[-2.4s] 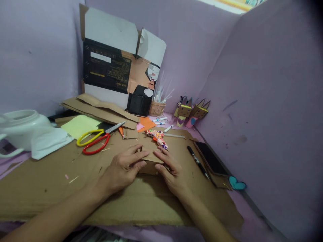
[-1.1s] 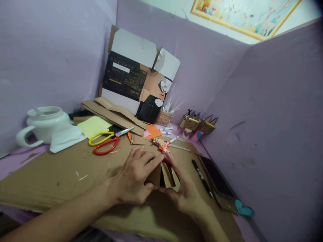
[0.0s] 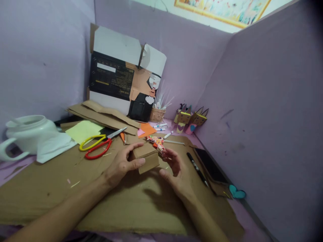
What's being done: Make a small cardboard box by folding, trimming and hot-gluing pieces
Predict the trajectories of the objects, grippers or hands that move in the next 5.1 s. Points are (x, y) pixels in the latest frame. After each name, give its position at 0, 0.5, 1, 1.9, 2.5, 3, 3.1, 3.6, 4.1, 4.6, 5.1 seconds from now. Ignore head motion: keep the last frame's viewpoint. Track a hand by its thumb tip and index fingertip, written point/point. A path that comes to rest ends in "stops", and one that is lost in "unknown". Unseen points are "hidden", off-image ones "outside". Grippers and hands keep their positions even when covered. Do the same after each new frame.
small brown cardboard box: (147, 159) (149, 156) (152, 159) (148, 165) (148, 170) (150, 170) (150, 170) (151, 170) (151, 171) stops
left hand: (146, 158)/(143, 144) (144, 152)/(144, 143) (148, 169)/(150, 143) (153, 171)/(148, 146) (151, 168)/(146, 146) (151, 169)/(150, 153) (151, 169)/(149, 155) (152, 168)/(151, 153) (152, 166)/(152, 153) (152, 165)/(152, 156) (152, 163)/(151, 157)
right hand: (159, 171)/(164, 150) (147, 168)/(162, 144) (159, 160)/(155, 147) (154, 167)/(153, 148) (155, 168)/(156, 150) (156, 167)/(154, 153) (156, 167)/(154, 154) (157, 166)/(154, 155) (157, 166)/(154, 157) stops

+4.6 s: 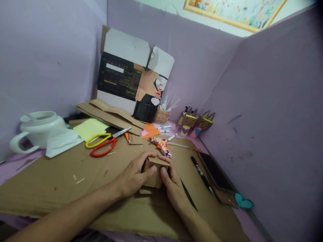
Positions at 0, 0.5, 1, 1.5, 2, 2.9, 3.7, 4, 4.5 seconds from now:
small brown cardboard box: (155, 172) (154, 173) (155, 171) (155, 175) (159, 175) (153, 176) (151, 177) (144, 167) (144, 165)
left hand: (157, 167)/(157, 157) (157, 165)/(156, 158) (155, 170)/(153, 158) (156, 168)/(153, 156) (156, 188)/(154, 148) (154, 181)/(154, 158) (156, 177)/(153, 159) (151, 163)/(148, 150) (149, 161)/(147, 149)
right hand: (162, 167)/(158, 159) (160, 168)/(157, 159) (156, 183)/(164, 161) (161, 171)/(163, 160) (167, 180)/(169, 163) (157, 171)/(160, 160) (158, 170)/(159, 160) (187, 157)/(191, 152) (180, 149)/(182, 152)

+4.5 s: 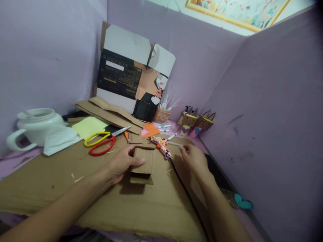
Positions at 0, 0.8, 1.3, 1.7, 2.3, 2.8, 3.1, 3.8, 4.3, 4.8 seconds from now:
floral-patterned hot glue gun: (161, 145) (180, 146) (163, 161) (163, 160) (167, 158) (171, 159) (172, 161) (173, 160) (180, 143) (168, 148)
left hand: (148, 161)/(146, 148) (148, 160)/(144, 147) (148, 162)/(145, 148) (145, 164)/(145, 149) (148, 163)/(146, 148) (147, 163)/(146, 148) (146, 162)/(145, 147) (147, 162)/(145, 147) (147, 164)/(145, 146) (146, 171)/(147, 150)
right hand: (179, 149)/(181, 151) (171, 155)/(169, 147) (160, 171)/(156, 161) (158, 172)/(156, 161) (161, 170)/(160, 167) (166, 170)/(167, 175) (168, 172)/(170, 177) (170, 171)/(172, 177) (174, 147)/(172, 148) (169, 157)/(166, 147)

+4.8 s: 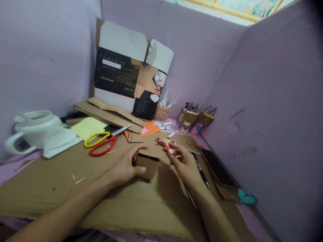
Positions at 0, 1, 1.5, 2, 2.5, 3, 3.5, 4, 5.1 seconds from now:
left hand: (148, 170)/(148, 148) (144, 161)/(143, 146) (141, 159)/(145, 148) (137, 162)/(143, 149) (138, 156)/(144, 149) (144, 167)/(148, 152) (141, 172)/(147, 154) (142, 170)/(143, 152) (141, 173)/(149, 156)
right hand: (170, 155)/(167, 145) (152, 174)/(152, 158) (153, 173)/(152, 158) (156, 172)/(152, 159) (155, 173)/(152, 159) (155, 172)/(152, 158) (152, 174)/(155, 161) (152, 172)/(158, 164) (157, 173)/(155, 168)

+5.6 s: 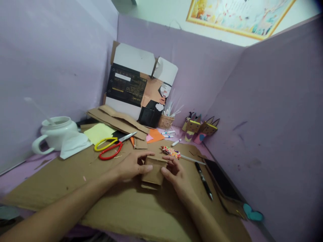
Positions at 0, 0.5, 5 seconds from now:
small brown cardboard box: (153, 172) (154, 167) (148, 159)
left hand: (153, 168)/(156, 155) (156, 159)/(157, 155) (157, 164)/(158, 161)
right hand: (162, 167)/(162, 159) (162, 165)/(162, 152) unknown

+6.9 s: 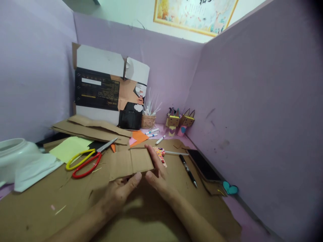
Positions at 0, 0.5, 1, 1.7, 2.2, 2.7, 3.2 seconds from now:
small brown cardboard box: (135, 164) (131, 171) (133, 165) (138, 164) (140, 171) stops
left hand: (141, 173)/(146, 174) (143, 179)/(146, 163) unknown
right hand: (147, 174)/(149, 145) (146, 170)/(143, 152) (141, 181)/(142, 149) (151, 158)/(144, 153) (160, 158)/(151, 154) (157, 144)/(148, 141) (166, 152)/(163, 151)

